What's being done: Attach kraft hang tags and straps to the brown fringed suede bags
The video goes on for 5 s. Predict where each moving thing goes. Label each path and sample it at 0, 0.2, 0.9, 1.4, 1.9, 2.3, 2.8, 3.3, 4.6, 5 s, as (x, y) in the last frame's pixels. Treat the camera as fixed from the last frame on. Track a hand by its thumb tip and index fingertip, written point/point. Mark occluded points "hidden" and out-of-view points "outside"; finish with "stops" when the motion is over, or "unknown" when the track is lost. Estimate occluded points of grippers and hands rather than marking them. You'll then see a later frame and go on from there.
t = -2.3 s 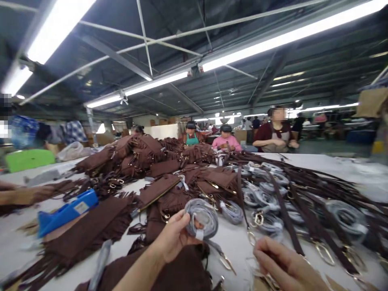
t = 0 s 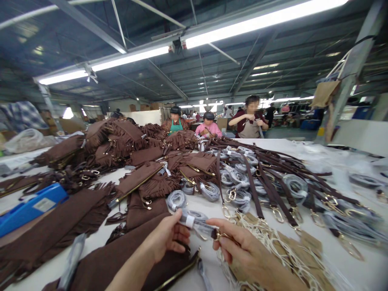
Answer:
coiled strap in plastic wrap: (194, 222) (195, 229) (208, 244) (208, 250) outside outside outside outside outside outside
brown fringed suede bag: (130, 260) (130, 260) (130, 260) (114, 277) (86, 290) (92, 288) (96, 290) outside outside outside
left hand: (184, 213)/(188, 224) (189, 227)/(189, 217) (211, 236)/(210, 247) outside/(148, 275) (125, 249)/(138, 242) (110, 285)/(127, 262) outside/(106, 276) (90, 289)/(113, 264) outside outside
right hand: (219, 239)/(206, 224) (218, 240)/(206, 226) (216, 239)/(207, 234) (226, 250)/(218, 247) unknown

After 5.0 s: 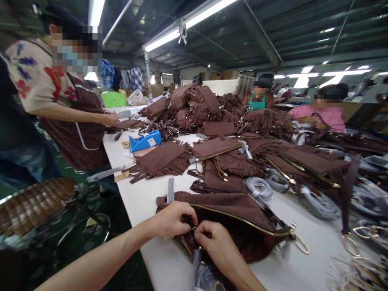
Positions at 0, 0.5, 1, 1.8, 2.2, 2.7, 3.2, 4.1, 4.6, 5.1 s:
coiled strap in plastic wrap: (208, 279) (205, 273) (205, 273) (206, 280) (211, 274) (216, 282) (216, 278) stops
left hand: (186, 229)/(197, 230) (187, 226)/(194, 225) (187, 226)/(194, 223) (186, 224)/(194, 225) (185, 217)/(193, 217) (199, 217)/(204, 219) (204, 225)/(209, 238) (208, 230)/(204, 237) (206, 229)/(201, 245) (205, 230)/(203, 247)
right hand: (198, 235)/(196, 243) (197, 232)/(198, 239) (197, 231)/(199, 239) (195, 229)/(197, 236) (204, 220)/(209, 234) (205, 222)/(205, 233) (210, 223)/(209, 233) (222, 219)/(217, 218) (212, 225)/(205, 233) (210, 226)/(206, 236)

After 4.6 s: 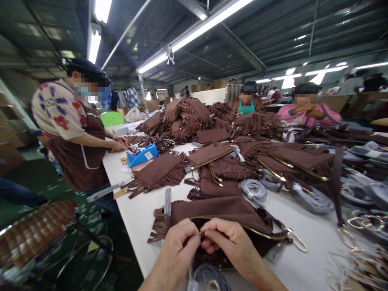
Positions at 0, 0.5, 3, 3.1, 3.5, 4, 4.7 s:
coiled strap in plastic wrap: (209, 281) (209, 281) hidden (236, 264) hidden hidden hidden
brown fringed suede bag: (218, 226) (218, 226) (210, 230) (213, 232) (209, 221) (215, 211) (213, 217)
left hand: (198, 235)/(195, 251) (198, 236)/(196, 253) (190, 237)/(204, 239) (194, 240)/(210, 243) (194, 240)/(208, 239) (199, 222)/(209, 220) (255, 277)/(261, 271)

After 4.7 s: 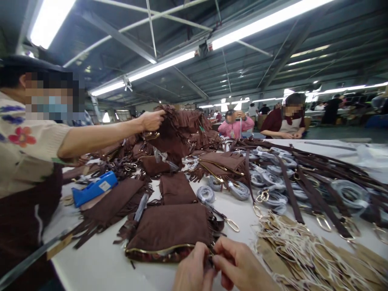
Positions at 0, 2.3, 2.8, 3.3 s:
right hand: (214, 259)/(216, 263) outside outside (303, 229)/(315, 235)

